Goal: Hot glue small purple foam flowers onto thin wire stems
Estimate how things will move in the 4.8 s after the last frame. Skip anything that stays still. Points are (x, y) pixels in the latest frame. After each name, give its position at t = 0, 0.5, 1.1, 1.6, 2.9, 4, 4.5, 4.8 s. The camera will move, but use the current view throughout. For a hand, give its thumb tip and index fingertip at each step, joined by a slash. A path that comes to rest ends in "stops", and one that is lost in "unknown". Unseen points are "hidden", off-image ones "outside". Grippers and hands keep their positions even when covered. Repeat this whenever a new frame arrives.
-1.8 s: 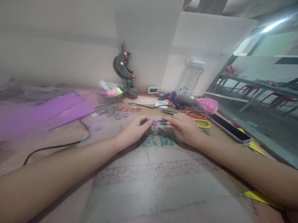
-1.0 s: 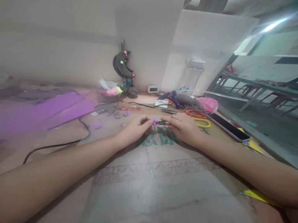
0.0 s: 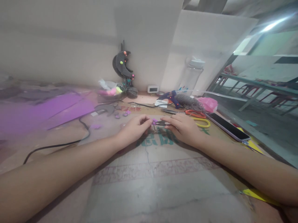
pink thread snips: (163, 124) (164, 124) (164, 124) (164, 125) (163, 117) (164, 117) (167, 117) (167, 117)
blue hot glue gun: (169, 97) (169, 97) (169, 97) (169, 97) (169, 97) (169, 97) (170, 97) (179, 92)
right hand: (166, 125)/(162, 120) (165, 125)/(161, 122) (166, 124)/(162, 120) (165, 125)/(162, 121) (169, 116)/(164, 112) (168, 114)/(168, 120) (171, 101)/(173, 98) (173, 99)/(175, 105)

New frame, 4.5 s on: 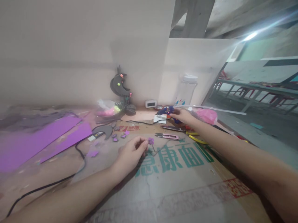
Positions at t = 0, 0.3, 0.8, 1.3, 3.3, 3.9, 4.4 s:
blue hot glue gun: (168, 111) (176, 108) (181, 148) (179, 141) hidden (174, 148) (174, 148)
right hand: (170, 115)/(171, 112) (171, 114)/(174, 121) (171, 152)/(173, 152) (172, 146)/(169, 145) unknown

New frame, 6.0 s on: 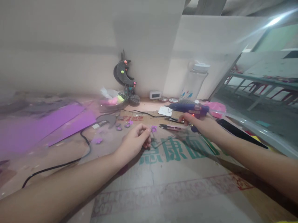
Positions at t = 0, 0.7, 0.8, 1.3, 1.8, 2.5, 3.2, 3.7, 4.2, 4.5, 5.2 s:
small purple foam flower with thin stem: (154, 129) (154, 130) (154, 129) (155, 130) (158, 134) (159, 137) (157, 133) (159, 136) (160, 137) stops
blue hot glue gun: (189, 109) (173, 104) stops
left hand: (152, 129)/(149, 134) (152, 130)/(150, 136) (152, 129)/(150, 136) (154, 130)/(150, 136) (155, 133)/(152, 139) (158, 136)/(156, 144) (154, 132)/(151, 142) (156, 136)/(154, 142) (157, 136)/(153, 144) stops
right hand: (183, 114)/(181, 121) (175, 107)/(177, 107) (179, 108)/(179, 108) (156, 146)/(163, 141) (163, 133)/(160, 129) (160, 136)/(162, 140) (164, 137)/(164, 139) (162, 133)/(162, 132) (163, 136)/(165, 140) stops

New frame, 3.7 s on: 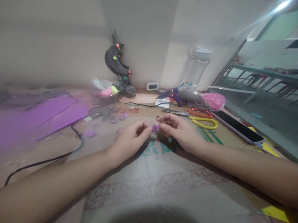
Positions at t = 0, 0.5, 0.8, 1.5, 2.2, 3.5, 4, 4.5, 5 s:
left hand: (152, 128)/(150, 135) (153, 129)/(149, 137) (154, 130)/(150, 138) (153, 130)/(149, 139) (156, 131)/(155, 140) (156, 133)/(154, 139) (158, 137)/(158, 137) (142, 116)/(147, 120) (149, 122)/(147, 127)
right hand: (158, 125)/(158, 124) (159, 129)/(161, 132) (161, 127)/(159, 130) (159, 128)/(162, 131) (158, 129)/(159, 132) (159, 131)/(158, 130) (160, 130)/(160, 132) (159, 128)/(160, 130) (159, 128)/(160, 129)

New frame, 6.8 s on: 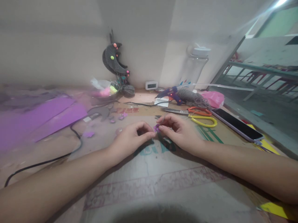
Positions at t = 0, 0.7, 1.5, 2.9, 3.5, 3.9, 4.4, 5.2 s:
small purple foam flower with thin stem: (156, 128) (155, 129) (155, 130) (155, 129) (155, 129) (153, 125) stops
left hand: (154, 133)/(152, 136) (155, 131)/(155, 136) (154, 131)/(153, 138) (154, 133)/(154, 137) (155, 131)/(154, 137) (153, 126)/(151, 132) stops
right hand: (160, 127)/(158, 125) (158, 129)/(157, 128) (160, 130)/(156, 128) (157, 131)/(155, 127) (158, 129)/(155, 126) (161, 130)/(159, 130) (171, 113)/(175, 126) (173, 110)/(170, 108)

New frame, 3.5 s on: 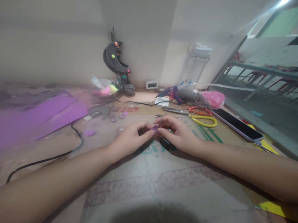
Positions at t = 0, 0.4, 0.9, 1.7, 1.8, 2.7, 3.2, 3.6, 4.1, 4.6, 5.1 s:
small purple foam flower with thin stem: (155, 128) (153, 124) (152, 124) (152, 124) (152, 125) (146, 118) (148, 118) (150, 121) (150, 121) stops
pink thread snips: (159, 116) (159, 116) (159, 116) (159, 116) (159, 116) (159, 132) (160, 120) (160, 123) (160, 123) (160, 123) (159, 119)
left hand: (156, 130)/(154, 136) (153, 125)/(151, 131) (151, 124)/(148, 132) (151, 125)/(148, 132) (151, 125)/(148, 132) (146, 117)/(144, 126) (148, 119)/(145, 127) (149, 122)/(147, 130) (149, 123)/(147, 131) stops
right hand: (158, 128)/(155, 126) (161, 130)/(160, 129) (172, 112)/(175, 125) (174, 109)/(170, 108) (171, 113)/(169, 110) (161, 135)/(154, 132) (165, 122)/(159, 119) (164, 125)/(157, 120) (165, 124)/(158, 121) (165, 124)/(158, 121) (165, 120)/(160, 113)

